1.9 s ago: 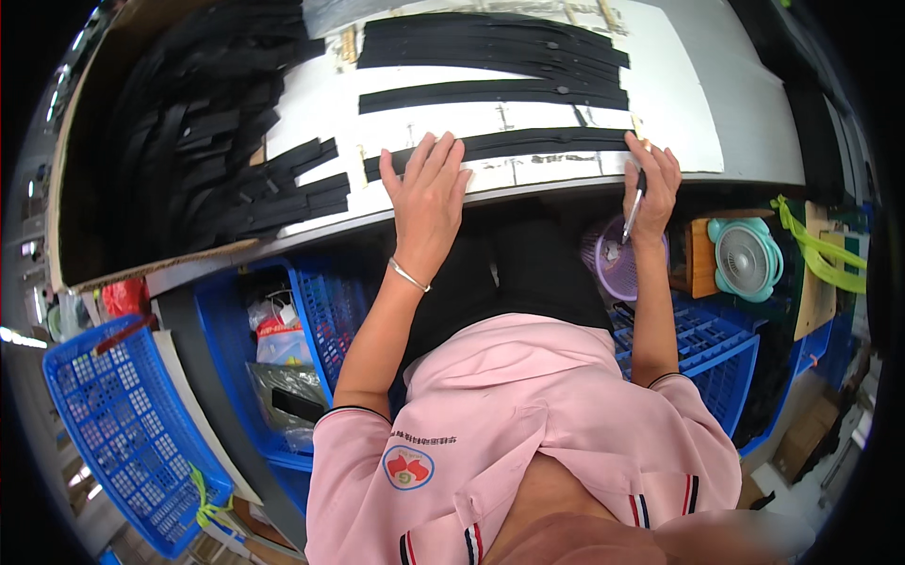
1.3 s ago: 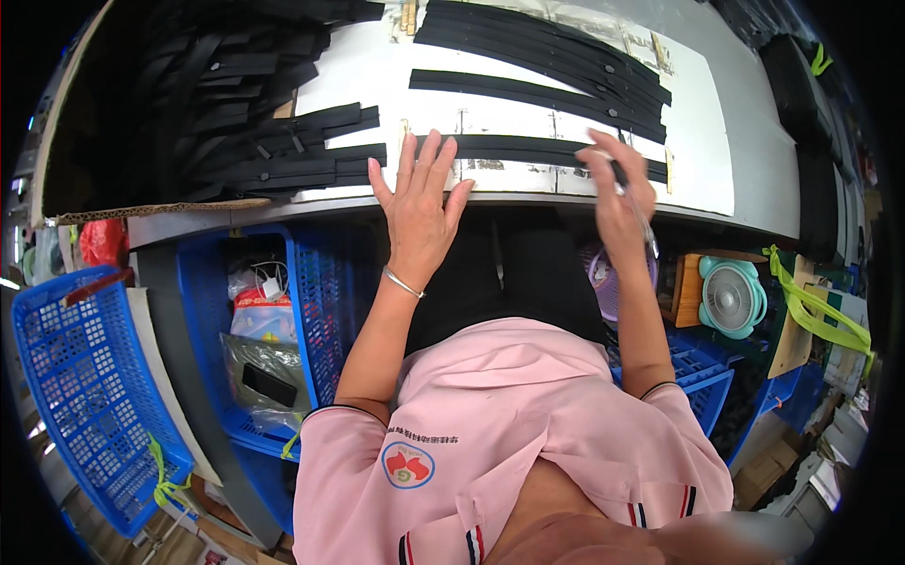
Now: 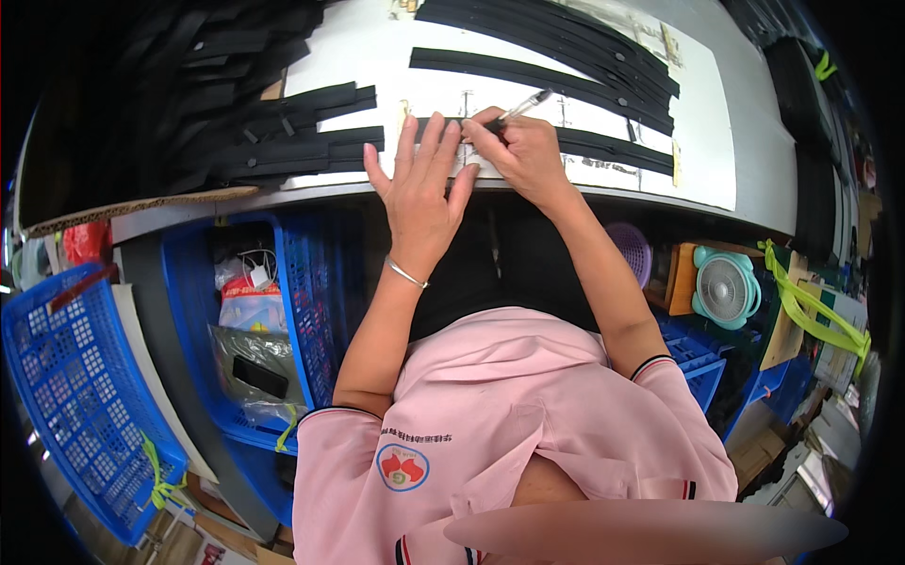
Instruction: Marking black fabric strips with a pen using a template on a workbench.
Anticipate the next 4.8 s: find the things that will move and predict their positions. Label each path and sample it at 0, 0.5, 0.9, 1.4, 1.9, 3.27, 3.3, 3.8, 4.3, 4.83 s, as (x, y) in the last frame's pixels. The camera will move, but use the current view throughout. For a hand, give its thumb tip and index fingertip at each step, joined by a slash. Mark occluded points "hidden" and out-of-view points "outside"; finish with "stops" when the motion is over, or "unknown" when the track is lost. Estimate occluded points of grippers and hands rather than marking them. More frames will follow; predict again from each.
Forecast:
pen with black grip and clear barrel: (509, 116) (614, 128) (605, 121) (615, 126) (606, 128) (671, 150) (674, 152) (663, 147) (690, 166) (687, 160)
black fabric strip: (552, 140) (552, 140) (552, 140) (553, 140) (555, 140) (549, 139) (549, 140) (541, 139) (537, 62) (546, 62)
black fabric strip: (549, 79) (549, 79) (549, 79) (549, 79) (549, 79) (549, 79) (549, 79) (549, 79) (537, 44) (547, 45)
left hand: (470, 169)/(454, 129) (461, 170)/(450, 128) (467, 167)/(458, 125) (545, 146)/(546, 137) (542, 146)/(542, 138) (614, 159)/(617, 152) (613, 159)/(617, 151) (611, 158)/(616, 143) (610, 85)/(613, 53) (305, 111)/(304, 93)
right hand: (470, 129)/(473, 134) (574, 117)/(568, 126) (566, 116)/(565, 123) (570, 116)/(569, 125) (567, 128)/(563, 136) (643, 135)/(636, 140) (645, 136)/(637, 142) (638, 147)/(633, 156) (659, 148)/(648, 150) (655, 139)/(645, 144)

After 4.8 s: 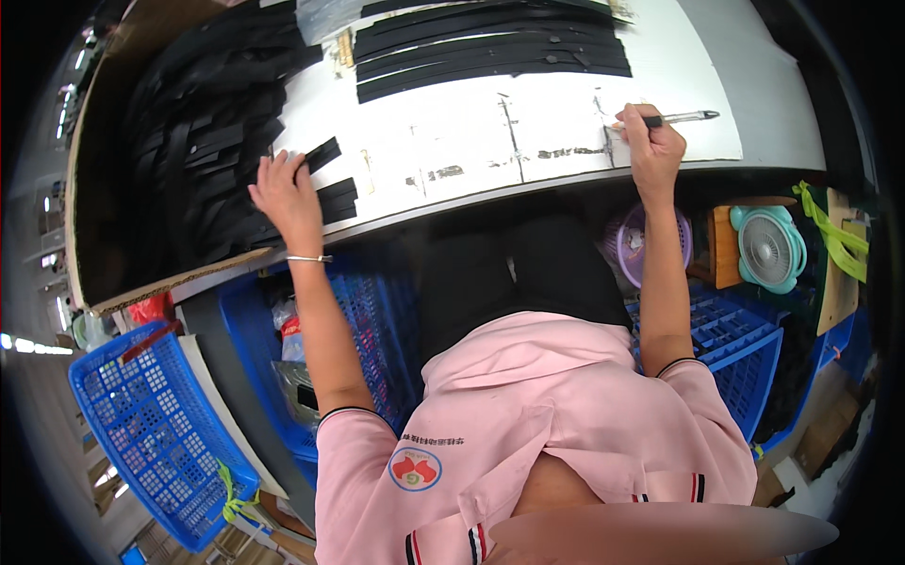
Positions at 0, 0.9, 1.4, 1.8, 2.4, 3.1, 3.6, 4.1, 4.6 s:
pen with black grip and clear barrel: (667, 119) (630, 192) (648, 186) (596, 140) (472, 125) (470, 130) (572, 107) (563, 108) (558, 114)
black fabric strip: (271, 216) (495, 135) (501, 143) (493, 144) (499, 144) (499, 144) (499, 144) (505, 143) (507, 139)
left hand: (301, 171)/(297, 156) (520, 157)/(518, 129) (455, 197)/(422, 156) (462, 196)/(424, 159) (467, 195)/(417, 155) (464, 197)/(417, 157) (463, 197)/(414, 158) (508, 163)/(498, 139) (504, 155)/(501, 145)
right hand: (625, 107)/(618, 115) (625, 156)/(634, 124) (639, 155)/(647, 128) (545, 124)/(531, 110) (433, 143)/(439, 144) (435, 154)/(441, 162) (529, 111)/(527, 121) (522, 116)/(524, 124) (526, 126)/(532, 142)

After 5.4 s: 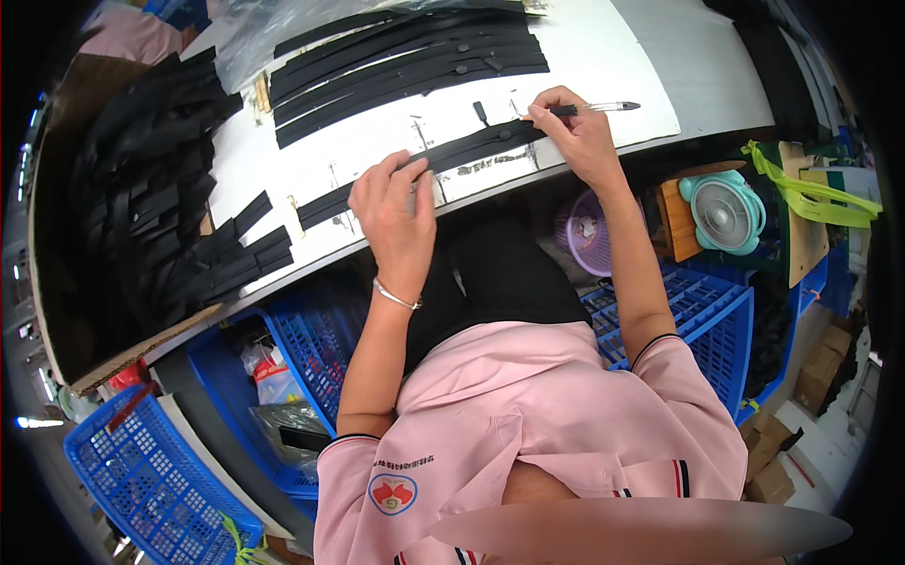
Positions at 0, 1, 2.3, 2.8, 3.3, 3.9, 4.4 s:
pen with black grip and clear barrel: (583, 109) (566, 113) (608, 110) (600, 111) (517, 205) (592, 188) (553, 151)
black fabric strip: (431, 160) hidden (417, 118) stops
black fabric strip: hidden hidden (205, 251) (205, 254) (336, 190) (419, 164) (410, 168)
right hand: (532, 109)/(534, 113) (522, 112)/(528, 117) (562, 103)/(558, 105) (550, 105)/(549, 108) (480, 164)/(472, 140) (575, 142)/(569, 123) (486, 136)/(479, 124)

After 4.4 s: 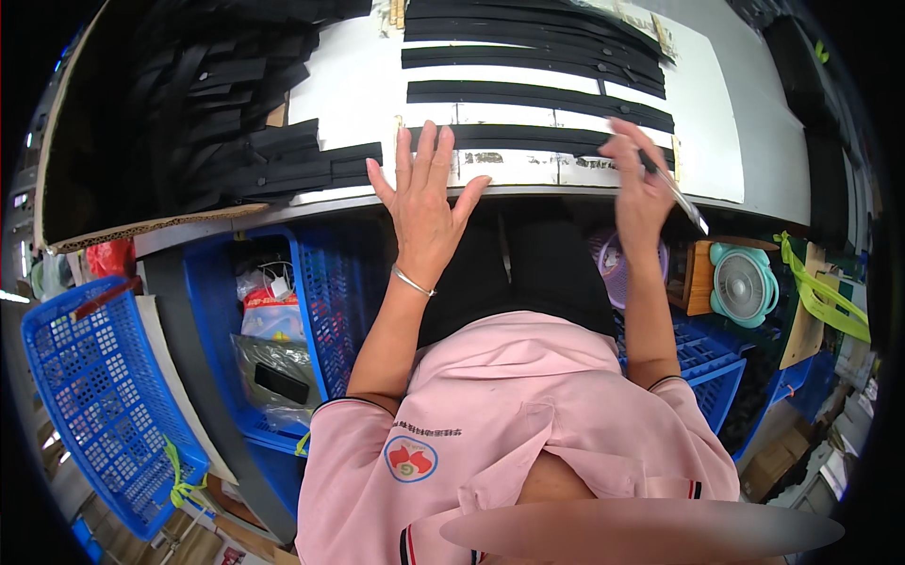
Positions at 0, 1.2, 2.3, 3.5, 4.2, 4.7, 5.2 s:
pen with black grip and clear barrel: (665, 178) (512, 113) (603, 114) (690, 144) (667, 144) (668, 146) (706, 166)
black fabric strip: (544, 138) (546, 139) (546, 139) (546, 138) (542, 142) (543, 125) (543, 110)
left hand: (485, 182)/(446, 133) (489, 180)/(449, 132) (510, 178)/(484, 128) (537, 152)/(538, 145) (617, 158)/(619, 149) unknown
right hand: (614, 142)/(609, 129) (468, 134)/(472, 137) (557, 115)/(561, 122) (651, 132)/(646, 138) (636, 136)/(636, 140) (637, 145)/(636, 152) (669, 147)/(663, 149)

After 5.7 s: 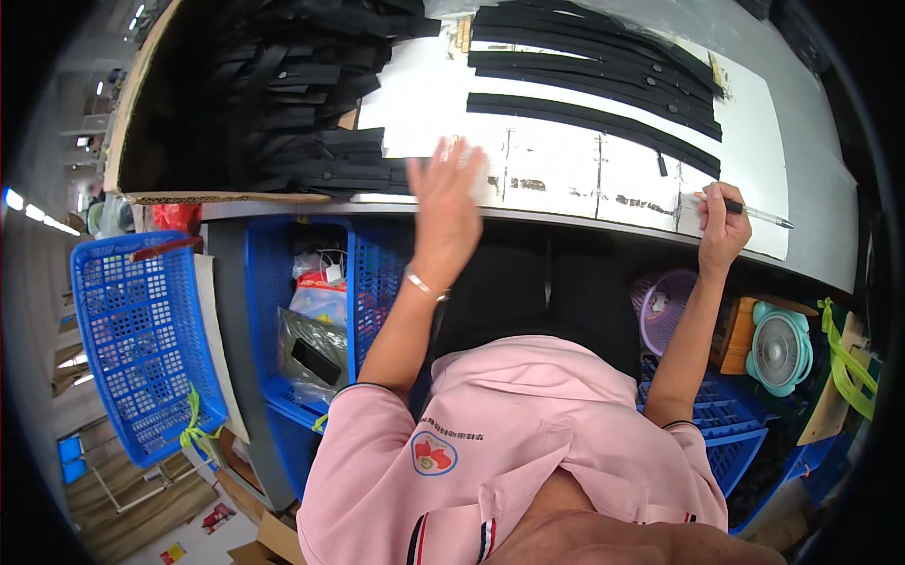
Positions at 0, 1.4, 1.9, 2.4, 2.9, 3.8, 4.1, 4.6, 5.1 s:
pen with black grip and clear barrel: (745, 210) (706, 269) (715, 263) (705, 211) (574, 138) (561, 138) (553, 141) (662, 154) (648, 152)
black fabric strip: hidden (593, 174) (593, 165) (570, 175) (581, 174) stops
left hand: (467, 189)/(483, 151) (555, 198)/(548, 160) (528, 188)/(499, 148) (530, 192)/(509, 153) (517, 192)/(497, 153) unknown
right hand: (713, 188)/(706, 186) (704, 223)/(712, 202) (717, 215)/(722, 198) (670, 172)/(663, 150) (524, 137)/(527, 144) (514, 147)/(520, 154) (513, 157)/(523, 161) (615, 149)/(614, 156) (604, 152)/(609, 158)

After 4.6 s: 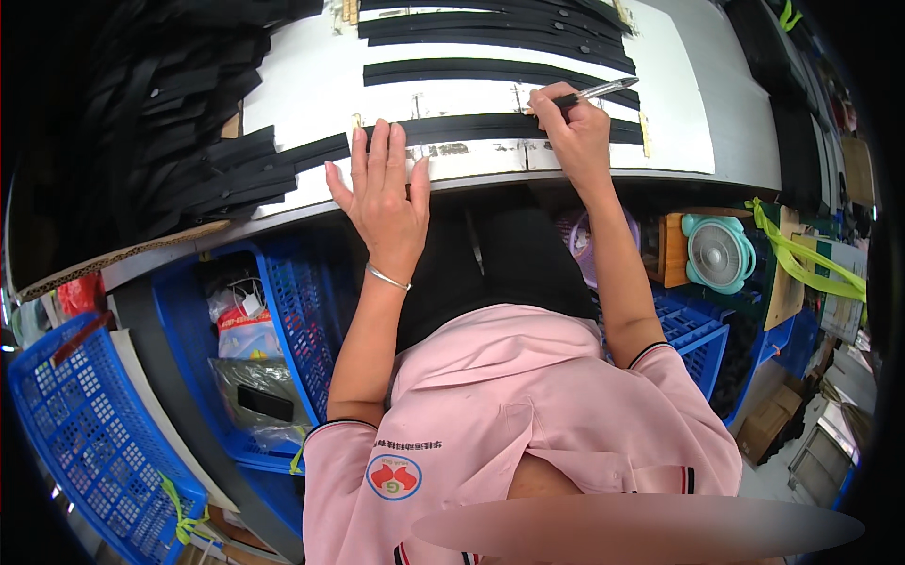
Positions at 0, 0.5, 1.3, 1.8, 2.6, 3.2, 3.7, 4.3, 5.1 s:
pen with black grip and clear barrel: (584, 95) (567, 95) (555, 105) (658, 111) (637, 110) (653, 126) (663, 112) (659, 105) (612, 183)
black fabric strip: (503, 126) (503, 126) (509, 123) (514, 125) (515, 126) (501, 122) (503, 78) (515, 76) hidden
black fabric strip: (263, 168) (263, 168) (263, 168) (263, 168) (263, 168) (263, 168) (263, 168) (281, 166) (475, 137)
left hand: (421, 162)/(399, 128) (440, 159)/(416, 121) (506, 136)/(503, 129) (501, 137)/(499, 129) (584, 134)/(585, 126) (571, 149)/(570, 115) (442, 114)/(441, 83) (406, 106)/(399, 101) (506, 161)/(494, 119)
right hand: (534, 96)/(532, 104) (521, 102)/(526, 107) (520, 116)/(528, 124) (620, 100)/(611, 110) (602, 110)/(601, 121) (626, 113)/(621, 121) (630, 98)/(620, 103) (627, 88)/(617, 91) (607, 141)/(613, 119)

